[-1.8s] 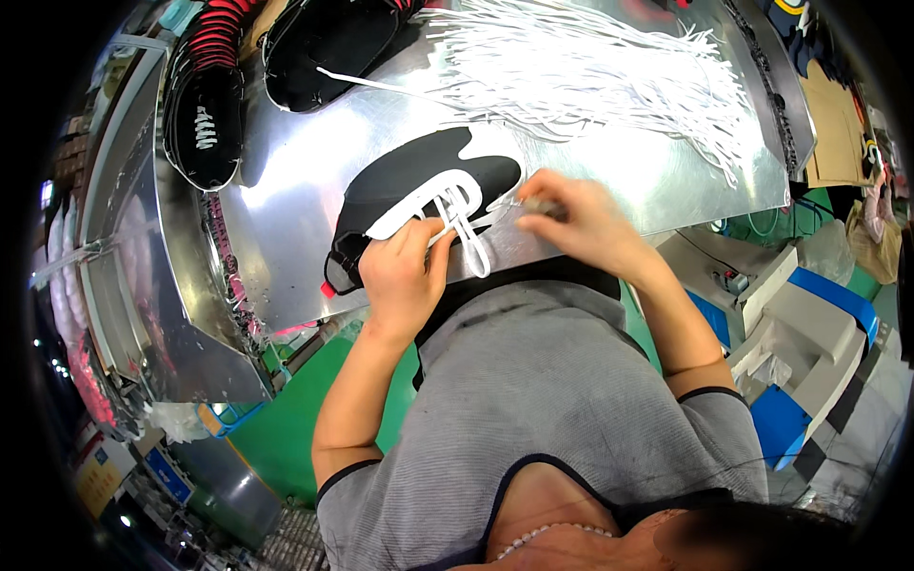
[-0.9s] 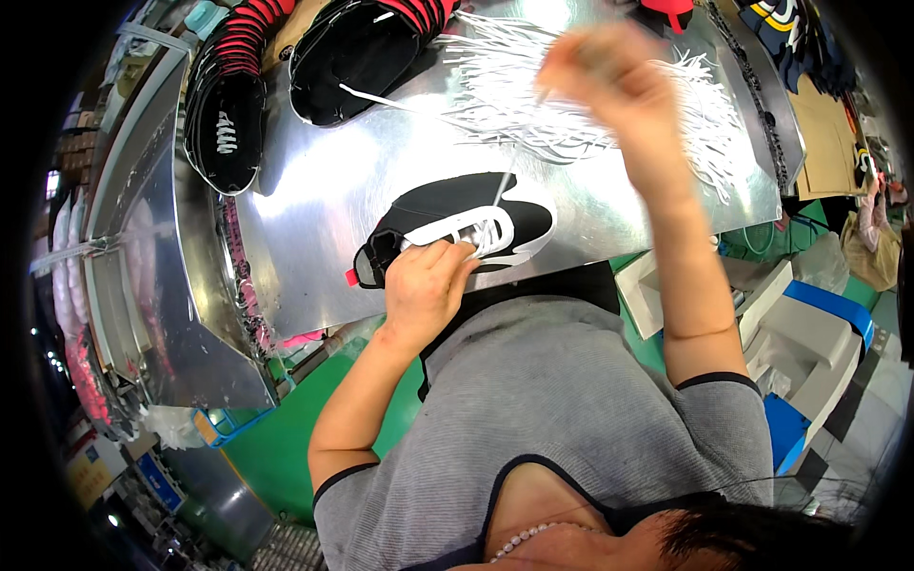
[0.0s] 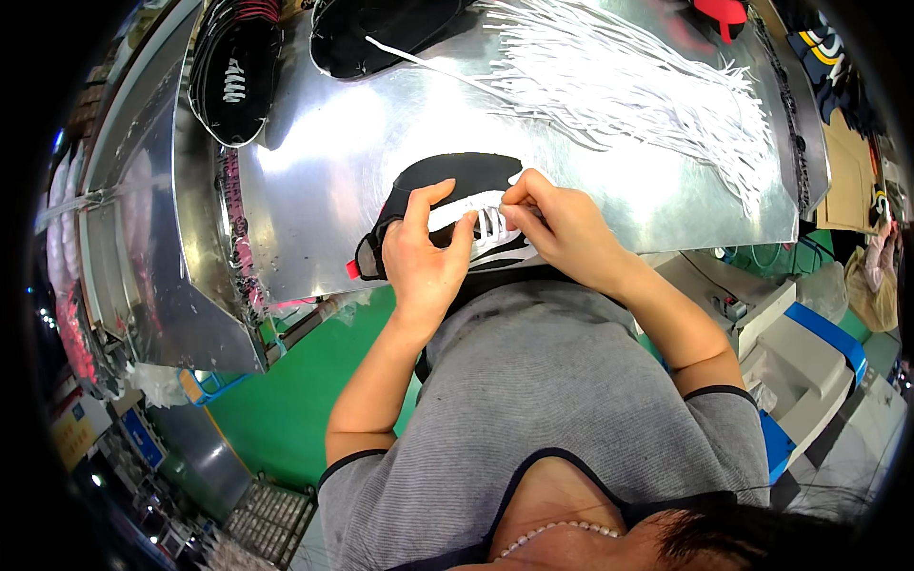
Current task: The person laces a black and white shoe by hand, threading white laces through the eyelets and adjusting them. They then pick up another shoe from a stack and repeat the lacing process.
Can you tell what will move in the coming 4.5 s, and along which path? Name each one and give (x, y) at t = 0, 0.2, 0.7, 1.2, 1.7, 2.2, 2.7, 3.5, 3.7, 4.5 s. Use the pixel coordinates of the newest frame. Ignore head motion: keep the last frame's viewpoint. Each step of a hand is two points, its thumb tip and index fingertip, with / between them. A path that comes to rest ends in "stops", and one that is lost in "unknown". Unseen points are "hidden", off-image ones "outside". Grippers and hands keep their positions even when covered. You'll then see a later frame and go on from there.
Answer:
black and white shoe upper: (450, 204) (452, 203) (457, 199) (465, 196) (457, 199) (465, 205) (474, 189) (468, 180) (468, 185) (477, 215)
white shoelace: (490, 223) (490, 226) (469, 247) (484, 228) (481, 232) (473, 227) (477, 204) (484, 192) (489, 192) (509, 226)
small lacing hook tool: (523, 208) (518, 202) (509, 189) (500, 178) (503, 202) (504, 234) (505, 270) (524, 225) (519, 223) (528, 176)
left hand: (469, 217)/(447, 190) (469, 219)/(453, 190) (459, 210)/(458, 181) (474, 225)/(453, 178) (468, 211)/(438, 169) (437, 188)/(423, 166) (448, 175)/(433, 147) (473, 224)/(458, 206) (479, 219)/(461, 206) (486, 259)/(484, 243)
right hand: (506, 213)/(515, 209) (503, 213)/(511, 206) (473, 210)/(474, 198) (490, 185)/(495, 171) (489, 204)/(485, 189) (485, 208)/(478, 195) (482, 272)/(482, 270) (506, 236)/(511, 217) (507, 232)/(517, 221) (521, 186)/(525, 172)

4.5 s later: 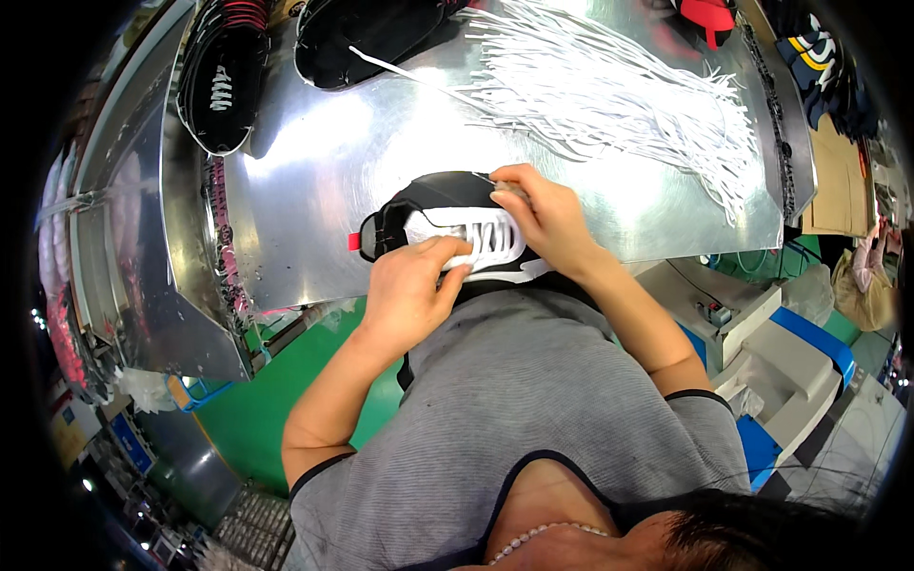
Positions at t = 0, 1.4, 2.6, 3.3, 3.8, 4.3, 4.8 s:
black and white shoe upper: (454, 226) (239, 115) (231, 109) stops
black and white shoe upper: (364, 39) (364, 39) (390, 211) (414, 184) (408, 197) (400, 208) (404, 176)
white shoelace: (486, 237) (242, 111) (229, 109) stops
white shoelace: hidden hidden (484, 271) (489, 263) (494, 257) (463, 267) (450, 220)
small lacing hook tool: (504, 187) (411, 117) (487, 178) (494, 192) hidden hidden hidden
left hand: (463, 270)/(461, 254) (295, 60)/(274, 55) (412, 171)/(415, 214) (437, 182)/(455, 181) (439, 198)/(443, 193) (459, 214)/(454, 189) (430, 190)/(443, 186)
right hand: (497, 197)/(501, 183) (391, 133)/(392, 126) (457, 180)/(455, 190) (468, 201)/(468, 209) (483, 200)/(486, 194) (459, 192)/(469, 183) (529, 185)/(531, 154)

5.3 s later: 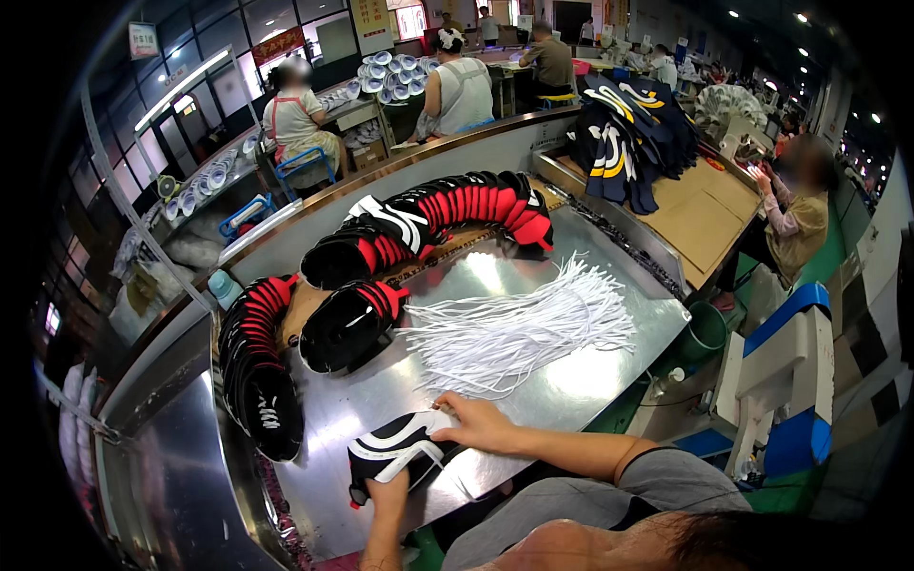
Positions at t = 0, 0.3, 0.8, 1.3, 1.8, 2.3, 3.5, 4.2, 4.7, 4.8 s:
black and white shoe upper: (403, 445) (402, 436) (391, 432) (395, 428) (417, 452) (419, 450) (419, 466) (429, 461) (446, 441) (446, 443)
white shoelace: (428, 457) (444, 460) (431, 442) (478, 438) (448, 441) (443, 437) (476, 462) (468, 465) (358, 475) (357, 480)
small lacing hook tool: hidden hidden (454, 443) (533, 460) (455, 421) (482, 446) (472, 415) (477, 416) (506, 392) (504, 397)
left hand: (403, 452)/(403, 444) (423, 460)/(417, 448) (415, 450)/(409, 440) (403, 443)/(396, 432) (441, 450)/(434, 446) (443, 445)/(433, 455) (438, 473)/(443, 474) (434, 463)/(436, 463) (272, 491)/(270, 488) (269, 492)/(267, 489)
right hand: (433, 436)/(436, 405) (440, 399)/(444, 390) (441, 463)/(454, 460) (519, 482)/(520, 479) (438, 433)/(436, 430) (467, 448)/(468, 447) (456, 442)/(460, 415) (460, 438)/(467, 421) (490, 413)/(492, 399) (489, 414)/(492, 401)

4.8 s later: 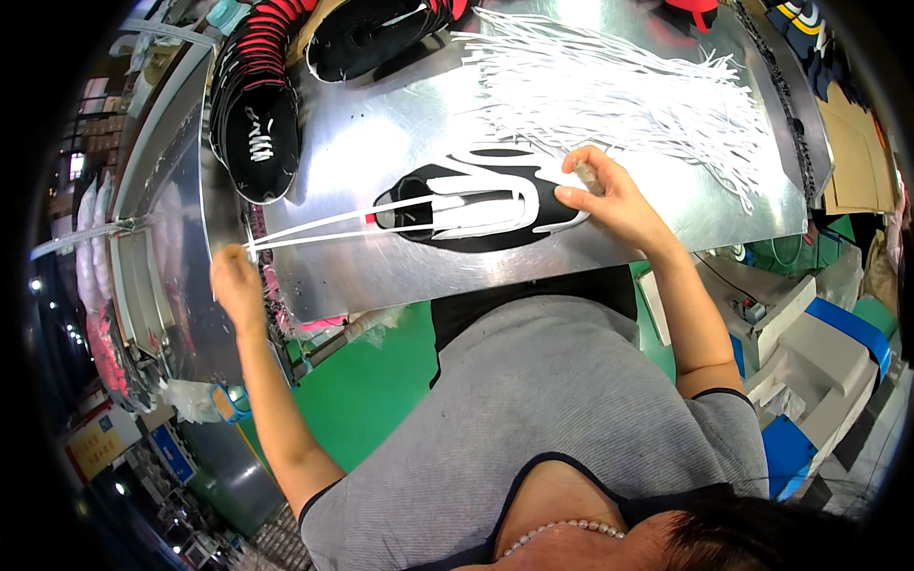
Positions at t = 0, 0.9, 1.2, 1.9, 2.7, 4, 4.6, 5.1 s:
black and white shoe upper: (483, 200) (465, 183) (474, 180) (459, 201) (465, 198) (463, 210) (465, 195) (459, 195)
white shoelace: (357, 224) (450, 174) (519, 208) (495, 199) (503, 213) (385, 210) (489, 195) (479, 209)
small lacing hook tool: (587, 176) (531, 152) (589, 131) (521, 175) hidden hidden hidden hidden
left hand: (245, 246)/(244, 242) (421, 174)/(420, 174) (463, 212)/(461, 209) (468, 173)/(476, 200) (478, 202)/(478, 203) (261, 277)/(250, 288) (475, 229)/(462, 213) (476, 228)/(471, 218)
right hand: (558, 189)/(567, 173) (513, 154)/(522, 155) (556, 133)/(549, 128) (494, 182)/(500, 155) (517, 201)/(524, 199) (493, 151)/(497, 140) (513, 235)/(518, 223) (493, 221)/(500, 206)

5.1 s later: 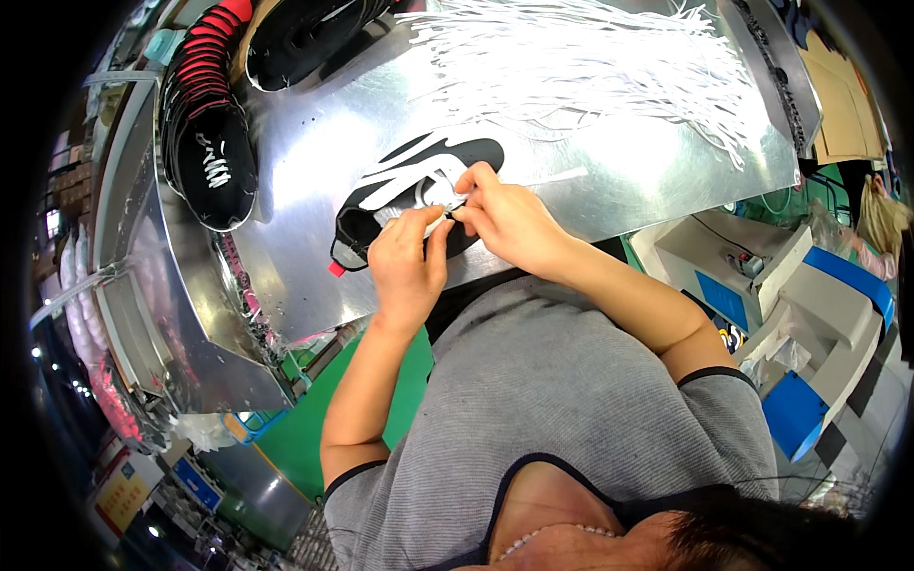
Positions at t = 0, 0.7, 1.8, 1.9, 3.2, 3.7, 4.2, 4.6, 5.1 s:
black and white shoe upper: (421, 193) (430, 206) (426, 231) (425, 230) (441, 206) (449, 179) (455, 175) (442, 191) (442, 187)
white shoelace: (446, 203) (468, 211) (468, 235) (466, 234) (479, 210) (483, 195) (493, 198) (476, 180) (499, 185)
small lacing hook tool: hidden (506, 211) (469, 190) (467, 191) (526, 188) (522, 184) (518, 181) (514, 178) (535, 181)
left hand: (445, 224)/(437, 215) (446, 238)/(440, 229) (452, 233)/(405, 202) (453, 230)/(408, 203) (433, 210)/(406, 178) (457, 210)/(450, 193) (468, 221)/(463, 204) (462, 219)/(453, 190) (475, 218)/(462, 191)
right hand: (463, 213)/(468, 195) (497, 226)/(509, 204) (446, 206)/(445, 203) (444, 206)/(444, 203) (501, 204)/(513, 186) (512, 261)/(515, 250) (492, 244)/(488, 245) (494, 187)/(494, 175) (495, 207)/(496, 195)

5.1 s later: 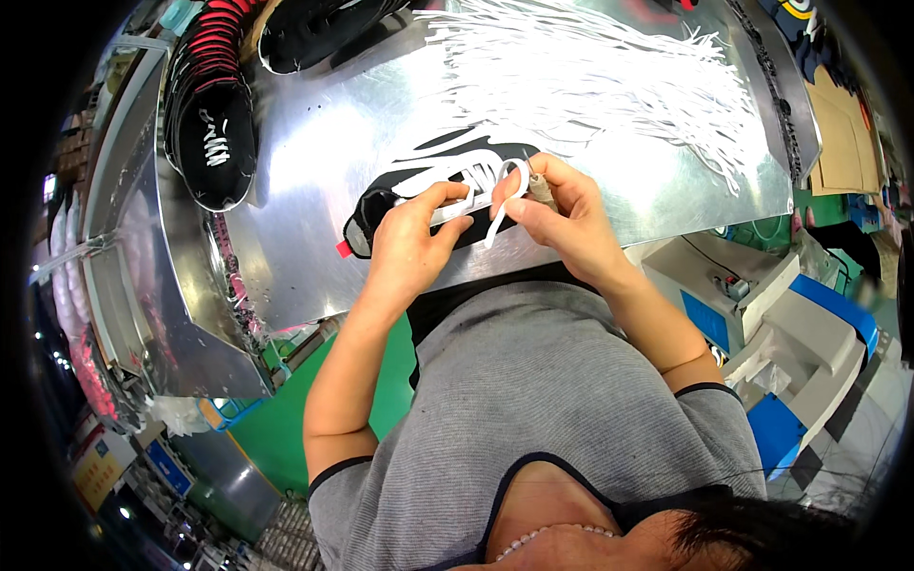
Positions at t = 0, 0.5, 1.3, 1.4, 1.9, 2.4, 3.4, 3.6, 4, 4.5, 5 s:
black and white shoe upper: (443, 186) (443, 182) (446, 189) (442, 192) (429, 216) (449, 214) (437, 227) (427, 217) stops
white shoelace: (503, 188) (485, 180) (499, 198) (488, 191) (468, 240) (485, 209) (447, 223) (455, 229) (459, 219) (462, 224) (457, 216)
small lacing hook tool: (538, 188) (511, 192) hidden hidden hidden (631, 44) (481, 194) (483, 200) (474, 180) (492, 201) (508, 170)
left hand: (473, 220)/(462, 192) (483, 210)/(466, 194) (487, 224)/(472, 211) (482, 226)/(469, 212) (455, 244)/(457, 243) (469, 251)/(463, 235) (431, 201)/(420, 184) (457, 214)/(416, 176) (453, 207)/(420, 180) (446, 213)/(419, 184) (430, 217)/(410, 180)
right hand: (497, 210)/(498, 198) (497, 197)/(502, 181) (504, 216)/(512, 201) (493, 215)/(502, 200) (481, 227)/(471, 211) (583, 68)/(574, 41) (457, 221)/(451, 219) (458, 219)/(453, 214) (450, 188)/(449, 179) (476, 207)/(483, 199) (486, 189)/(485, 173)

